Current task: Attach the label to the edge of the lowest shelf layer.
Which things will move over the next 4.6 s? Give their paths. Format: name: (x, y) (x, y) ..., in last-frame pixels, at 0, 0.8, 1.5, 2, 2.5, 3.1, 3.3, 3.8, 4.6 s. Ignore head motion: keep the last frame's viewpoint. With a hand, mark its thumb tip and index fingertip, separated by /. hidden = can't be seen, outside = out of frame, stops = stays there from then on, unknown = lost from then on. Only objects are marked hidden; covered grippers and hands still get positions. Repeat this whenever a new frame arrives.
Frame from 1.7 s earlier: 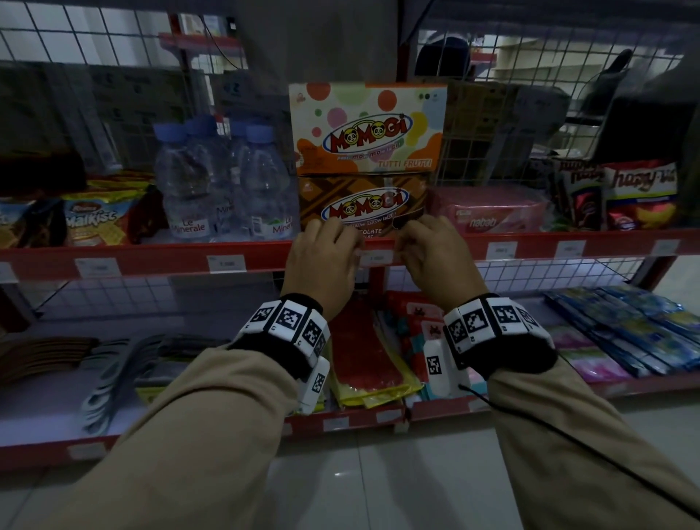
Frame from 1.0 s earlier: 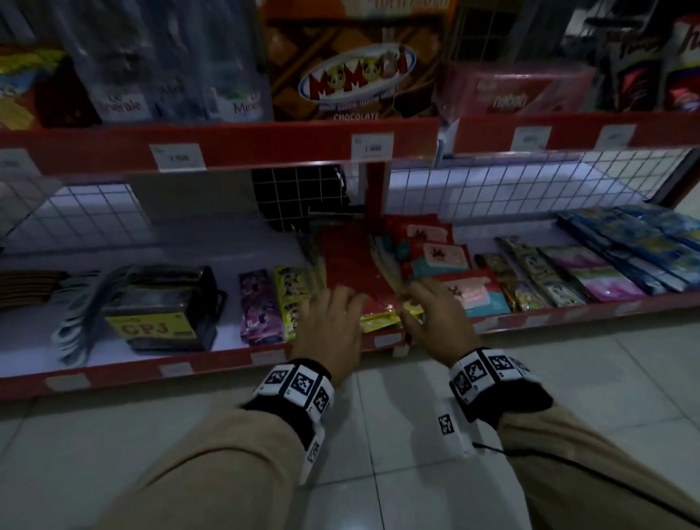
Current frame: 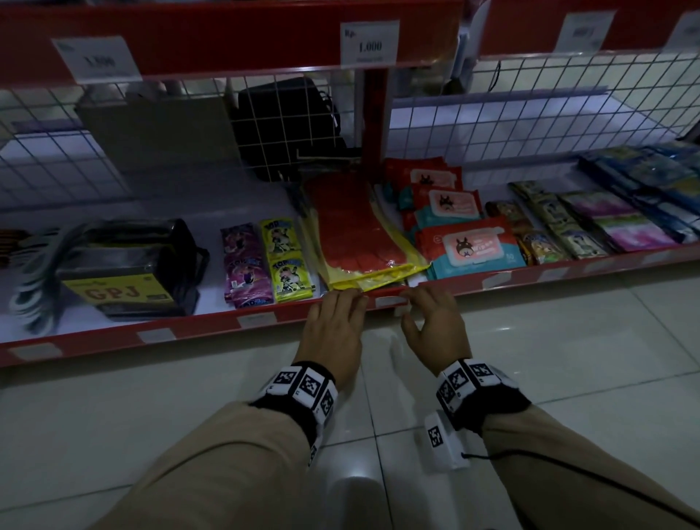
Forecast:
small white price label: (389, 301) (393, 287) (377, 306) (380, 309) (378, 308) (379, 299) (384, 303) (383, 304) (376, 304)
left hand: (354, 324)/(363, 291) (365, 306)/(366, 292) (365, 307)/(362, 309) (367, 309)/(359, 311) (367, 315)/(361, 307) (368, 305)/(367, 296) (367, 304)/(364, 302) (368, 309)/(366, 301) (345, 318)/(351, 304)
right hand: (408, 315)/(403, 294) (396, 292)/(399, 289) (381, 304)/(380, 299) (388, 314)/(398, 314) (395, 305)/(387, 299) (394, 296)/(389, 292) (391, 306)/(392, 301) (395, 305)/(395, 300) (390, 308)/(385, 299)

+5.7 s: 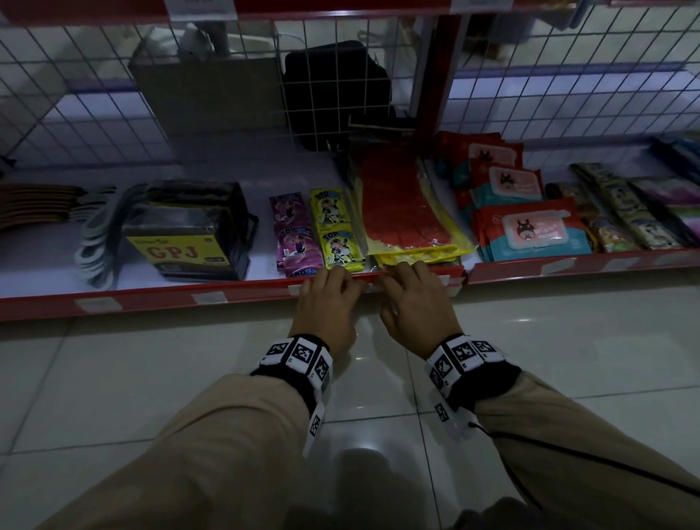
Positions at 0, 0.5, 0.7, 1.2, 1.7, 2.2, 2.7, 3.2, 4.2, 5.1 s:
small white price label: hidden hidden (378, 274) (365, 279) (350, 274) (348, 280) (350, 288) (349, 290) (348, 287) hidden
left hand: (346, 316)/(362, 283) (348, 300)/(356, 279) (351, 281)/(354, 273) (354, 280)/(348, 281) (317, 285)/(321, 276) (329, 288)/(329, 279) (332, 287)/(331, 278) (322, 291)/(331, 276) (323, 285)/(324, 279) (586, 36)/(566, 31)
right hand: (388, 308)/(385, 287) (389, 290)/(388, 277) (389, 273)/(386, 265) (374, 274)/(369, 263) (367, 269)/(364, 265) (367, 286)/(367, 273) (375, 290)/(371, 282) (379, 290)/(371, 278) (395, 296)/(391, 277) (641, 90)/(636, 67)

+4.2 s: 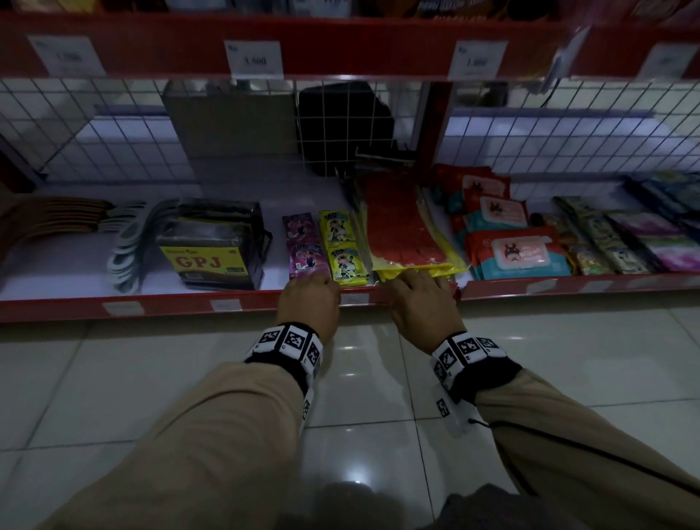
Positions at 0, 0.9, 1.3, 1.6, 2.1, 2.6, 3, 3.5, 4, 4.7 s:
white 5.000 price label: (667, 60) (667, 60) (667, 60) (667, 60) (667, 60) (667, 60) (658, 71) (664, 42) (672, 7) (650, 58)
left hand: (332, 295)/(333, 290) (546, 107)/(534, 101) (625, 85)/(619, 57) (668, 65)/(660, 39) (655, 69)/(660, 41) (660, 79)/(665, 43) (650, 86)/(660, 50) (691, 49)/(667, 19) outside/(653, 16) (682, 38)/(668, 29)
right hand: (396, 308)/(393, 290) (594, 144)/(590, 126) (698, 100)/outside outside outside (699, 66)/outside (686, 65)/(694, 40) outside (699, 3)/outside outside/(692, 31)

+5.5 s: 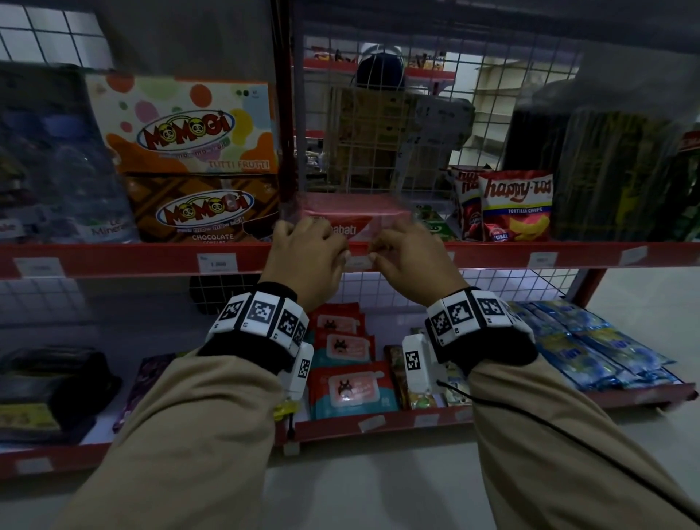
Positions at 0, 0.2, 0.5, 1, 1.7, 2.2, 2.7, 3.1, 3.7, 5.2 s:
white 2.000 price label: (450, 257) (450, 257) (450, 257) (450, 257) (454, 259) (438, 242) (447, 251) (448, 257) stops
left hand: (345, 249)/(341, 245) (351, 253)/(348, 242) (399, 268)/(396, 247) (413, 264)/(412, 247) (422, 261)/(422, 250) (424, 244)/(414, 242) (431, 255)/(423, 247) (431, 257)/(427, 247) (429, 253)/(427, 249) (360, 414)/(369, 386)
right hand: (370, 256)/(371, 250) (387, 260)/(385, 245) (431, 263)/(427, 249) (448, 262)/(447, 245) (442, 260)/(440, 253) (439, 244)/(438, 229) (458, 243)/(452, 244) (462, 249)/(453, 241) (463, 254)/(462, 248) (401, 393)/(395, 383)

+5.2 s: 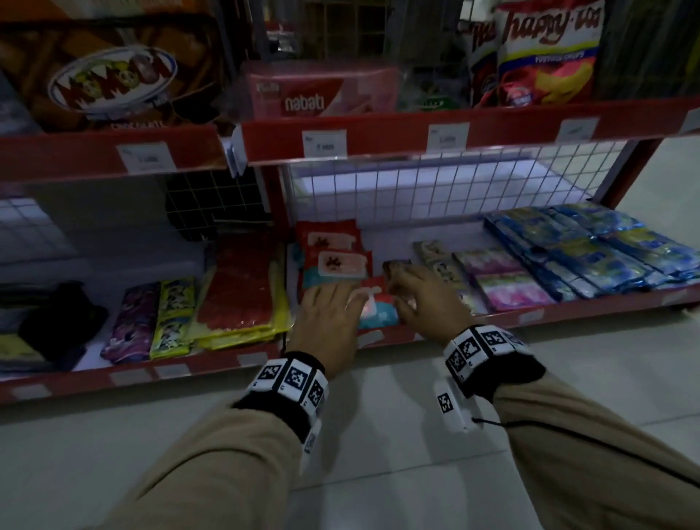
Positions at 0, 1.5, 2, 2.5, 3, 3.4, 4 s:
small white price label: (370, 338) hidden hidden (356, 341) (353, 332) (354, 334) (350, 336)
left hand: (351, 330)/(361, 300) (349, 363)/(351, 338) (348, 362)/(353, 337) (347, 347)/(349, 329) (345, 337)/(341, 335) (344, 339)/(342, 343) (343, 348)/(339, 328)
right hand: (396, 306)/(391, 296) (382, 357)/(374, 340) (377, 355)/(372, 341) (375, 332)/(370, 330) (357, 336)/(356, 320) (367, 325)/(364, 324) (368, 330)/(361, 328)

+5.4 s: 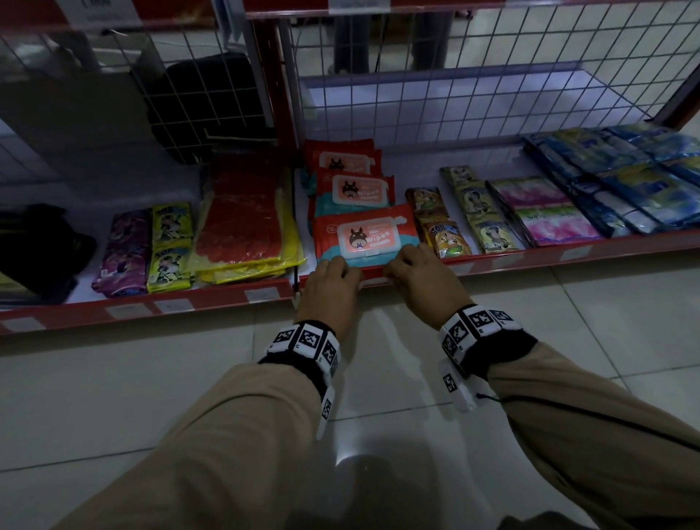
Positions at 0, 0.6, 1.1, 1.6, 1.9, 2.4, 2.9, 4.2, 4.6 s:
left hand: (355, 283)/(356, 274) (364, 278)/(367, 264) (432, 298)/(441, 262) (430, 294)/(439, 268) (433, 285)/(437, 265) (443, 266)/(434, 257) (446, 282)/(438, 263) (436, 281)/(439, 265) (449, 285)/(446, 264)
right hand: (395, 278)/(388, 268) (458, 279)/(456, 264) (473, 281)/(465, 265) (468, 286)/(462, 270) (466, 272)/(463, 264) (459, 267)/(458, 254) (483, 254)/(475, 250) (485, 275)/(482, 264) (519, 281)/(515, 262)

